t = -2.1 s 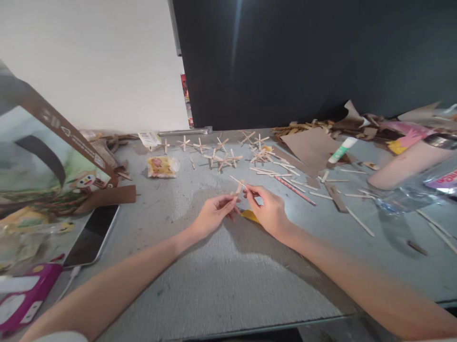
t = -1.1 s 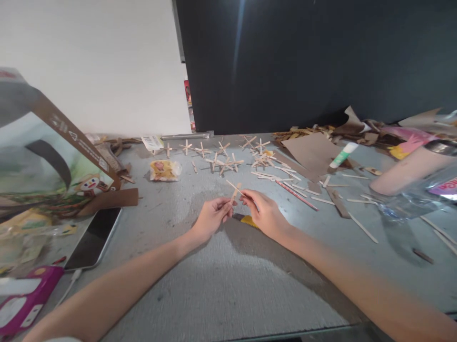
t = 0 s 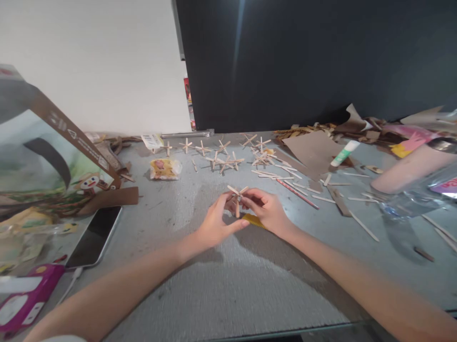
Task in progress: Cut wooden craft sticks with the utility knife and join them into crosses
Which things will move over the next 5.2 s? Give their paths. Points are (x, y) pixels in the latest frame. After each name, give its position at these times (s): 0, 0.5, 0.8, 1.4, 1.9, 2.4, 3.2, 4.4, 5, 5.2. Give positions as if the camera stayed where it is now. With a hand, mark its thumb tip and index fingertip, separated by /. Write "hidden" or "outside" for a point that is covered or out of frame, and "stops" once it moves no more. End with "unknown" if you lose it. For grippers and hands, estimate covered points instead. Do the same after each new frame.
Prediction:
wooden craft stick cross: (238, 196) (238, 196) (238, 198) (236, 202) (235, 203) (234, 208) (236, 212) (238, 213) (242, 203) (241, 203)
left hand: (247, 221)/(237, 196) (244, 215)/(239, 198) (245, 213)/(238, 200) (245, 215)/(236, 208) (239, 216)/(231, 187) (231, 197)/(231, 190) (236, 203)/(235, 194) (236, 212)/(235, 198) (248, 225)/(238, 191) (249, 223)/(239, 199)
right hand: (241, 199)/(238, 200) (239, 201)/(238, 202) (240, 201)/(237, 204) (238, 208)/(236, 209) (241, 206)/(237, 206) (239, 209)/(237, 211) (242, 209)/(239, 213) (244, 210)/(243, 215) (244, 203)/(245, 206) (244, 205)/(244, 206)

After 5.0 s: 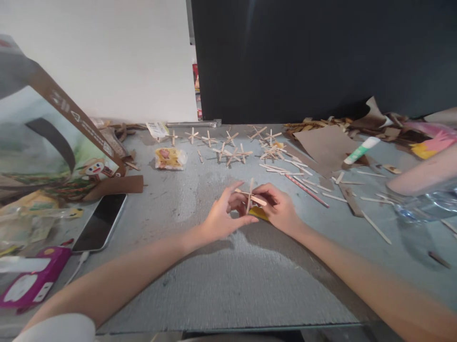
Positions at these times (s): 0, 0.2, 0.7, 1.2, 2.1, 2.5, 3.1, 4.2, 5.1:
left hand: (256, 219)/(245, 184) (257, 217)/(247, 192) (260, 221)/(246, 196) (259, 216)/(244, 202) (248, 197)/(243, 199) (248, 198)/(246, 197) stops
right hand: (252, 197)/(252, 199) (252, 198)/(251, 200) (249, 198)/(249, 204) (249, 200)/(246, 207) (250, 196)/(248, 199) (251, 196)/(249, 200) (250, 195)/(249, 199) (248, 199)/(247, 201) (249, 198)/(248, 203)

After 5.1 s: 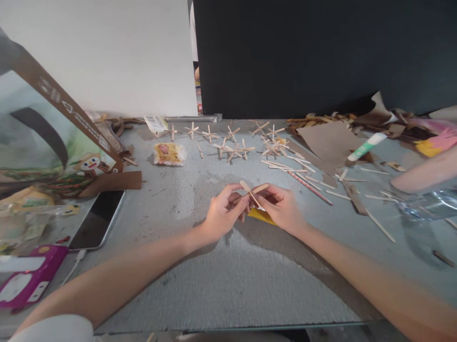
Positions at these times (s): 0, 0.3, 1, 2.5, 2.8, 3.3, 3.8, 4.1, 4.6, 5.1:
wooden craft stick cross: (251, 193) (252, 190) (256, 186) (226, 175) (234, 173) stops
yellow utility knife: (261, 217) (261, 217) (261, 217) (256, 190) (273, 195) (260, 191) (262, 191) stops
left hand: (249, 198)/(248, 191) (249, 198)/(246, 191) (250, 196)/(246, 195) (231, 178)/(227, 194) (234, 182)/(229, 200) (232, 184)/(236, 195) (233, 187)/(237, 193) stops
right hand: (252, 195)/(251, 200) (253, 194)/(252, 199) (256, 189)/(255, 190) (252, 197)/(254, 205) (254, 200)/(266, 210) (259, 201)/(258, 205) stops

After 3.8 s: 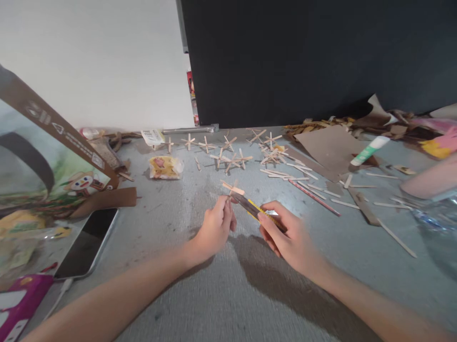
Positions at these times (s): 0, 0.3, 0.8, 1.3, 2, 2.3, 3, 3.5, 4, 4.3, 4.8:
left hand: (231, 202)/(236, 208) (230, 202)/(236, 210) (229, 202)/(234, 209) (230, 203)/(236, 209) (230, 204)/(236, 208) (230, 205)/(236, 208) (233, 205)/(234, 216) (226, 193)/(229, 205) (235, 197)/(229, 210) (234, 200)/(230, 214) (232, 201)/(235, 209)
right hand: (259, 215)/(261, 222) (258, 213)/(260, 223) (256, 214)/(257, 224) (256, 214)/(258, 224) (256, 215)/(258, 226) (256, 213)/(260, 224) (252, 219)/(255, 235) (257, 215)/(256, 227) (257, 216)/(246, 208) (256, 214)/(248, 209) (260, 213)/(250, 205)

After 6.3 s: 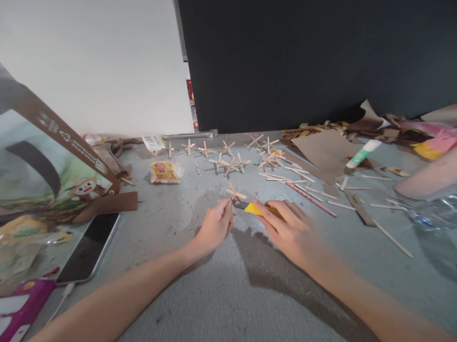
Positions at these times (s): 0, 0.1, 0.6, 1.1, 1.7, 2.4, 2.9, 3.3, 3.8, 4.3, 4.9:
wooden craft stick cross: (236, 194) (236, 194) (226, 190) (240, 201) (235, 194) stops
yellow utility knife: (255, 209) (255, 209) (257, 208) (283, 207) (266, 214) (256, 215) (256, 215) (255, 215) (251, 217) (248, 216) (247, 214)
left hand: (236, 201)/(230, 216) (235, 202)/(230, 217) (231, 197)/(234, 201) (240, 206)/(242, 215) (234, 201)/(234, 213) (234, 211)/(234, 222) (232, 214)/(233, 222) (230, 216)/(236, 220) (225, 222)/(234, 218) stops
right hand: (265, 215)/(250, 203) (265, 215)/(250, 203) (264, 215)/(253, 204) (282, 210)/(271, 207) (261, 218)/(259, 218) (256, 218)/(247, 217) (256, 219)/(248, 219) (255, 219)/(246, 220) (254, 223)/(246, 223) (252, 222)/(247, 226) (251, 219)/(247, 227)

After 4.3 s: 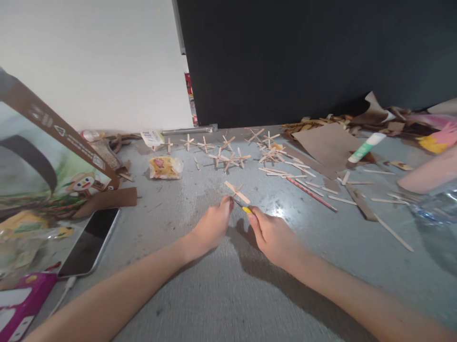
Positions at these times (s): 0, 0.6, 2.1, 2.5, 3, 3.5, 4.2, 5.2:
wooden craft stick cross: (236, 193) (236, 192) (234, 193) (233, 193) (234, 193) (234, 194) (235, 194) (225, 189)
yellow utility knife: (247, 211) (246, 209) (244, 210) (244, 210) (245, 211) (245, 211) (245, 210) (260, 203)
left hand: (224, 216)/(231, 213) (222, 218)/(232, 213) (219, 217)/(229, 212) (218, 218)/(228, 212) (222, 215)/(230, 211) (222, 215)/(230, 212) (227, 211)/(232, 215) (228, 192)/(229, 205)
right hand: (251, 217)/(246, 221) (250, 215)/(246, 222) (249, 216)/(245, 223) (249, 216)/(244, 221) (248, 218)/(245, 220) (249, 218)/(247, 221) (247, 217)/(249, 217) (260, 207)/(260, 208)

